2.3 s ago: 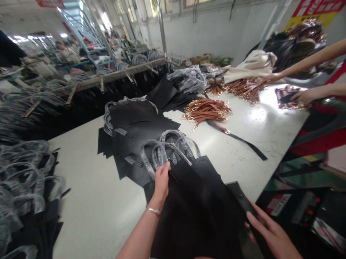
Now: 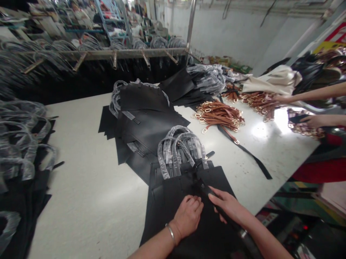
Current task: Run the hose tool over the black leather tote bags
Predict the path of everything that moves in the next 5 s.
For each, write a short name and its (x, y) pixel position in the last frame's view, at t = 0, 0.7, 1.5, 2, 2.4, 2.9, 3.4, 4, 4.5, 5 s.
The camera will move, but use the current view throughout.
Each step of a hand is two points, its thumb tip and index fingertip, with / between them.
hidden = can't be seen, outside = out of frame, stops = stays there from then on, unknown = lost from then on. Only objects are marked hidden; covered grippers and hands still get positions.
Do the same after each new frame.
black hose tool with flat nozzle: (212, 199) (192, 204) (198, 195) (238, 203) (266, 230) (262, 238) (223, 189) (219, 174) (223, 168) (209, 180)
black leather tote bag: (197, 214) (197, 214) (197, 214) (189, 214) (151, 210) (106, 206) stops
left hand: (200, 212)/(205, 204) (202, 226)/(204, 224) (186, 203)/(189, 196) (167, 188)/(161, 189) unknown
right hand: (208, 192)/(204, 185) (189, 203)/(187, 192) (197, 200)/(197, 184) (235, 207)/(237, 196) (263, 228)/(263, 218) (262, 242)/(262, 230) (217, 178)/(213, 178) (213, 163)/(211, 166) (217, 158)/(216, 160) (204, 176)/(205, 168)

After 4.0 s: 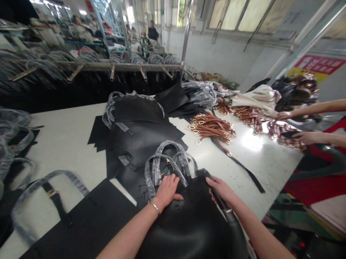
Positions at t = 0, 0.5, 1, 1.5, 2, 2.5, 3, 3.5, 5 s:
black hose tool with flat nozzle: (215, 190) (218, 184) (204, 197) (190, 216) (172, 229) (182, 215) (178, 221) (163, 239) (157, 241)
left hand: (182, 198)/(179, 181) (183, 198)/(179, 181) (182, 194)/(179, 180) (176, 242)/(177, 227) (178, 251)/(180, 248) (154, 204)/(151, 204) (155, 201)/(154, 207) (140, 235)/(133, 218) (141, 210)/(138, 213)
right hand: (208, 178)/(207, 181) (212, 173)/(211, 174) (200, 193)/(201, 183) (183, 213)/(183, 201) (169, 233)/(168, 217) (178, 220)/(181, 203) (174, 227)/(176, 209) (160, 251)/(159, 226) (156, 247)/(155, 226)

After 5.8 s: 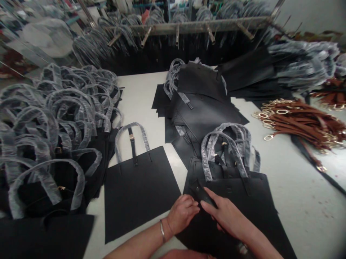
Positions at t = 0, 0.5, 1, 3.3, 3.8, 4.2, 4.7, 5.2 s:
black hose tool with flat nozzle: (207, 200) (239, 192) (259, 210) (249, 225) (279, 245) outside outside outside
black leather tote bag: (235, 216) (235, 216) (235, 216) (235, 216) (235, 216) (235, 216) (254, 235) (231, 220)
left hand: (198, 211)/(201, 211) (212, 174)/(219, 172) (224, 180)/(225, 174) (229, 213)/(226, 202) unknown
right hand: (201, 199)/(200, 187) (239, 198)/(238, 184) (266, 226)/(261, 206) (259, 244)/(244, 216) unknown

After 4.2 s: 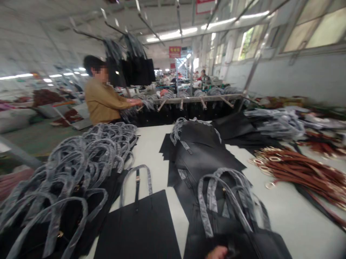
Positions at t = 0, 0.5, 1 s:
black leather tote bag: (246, 248) outside outside

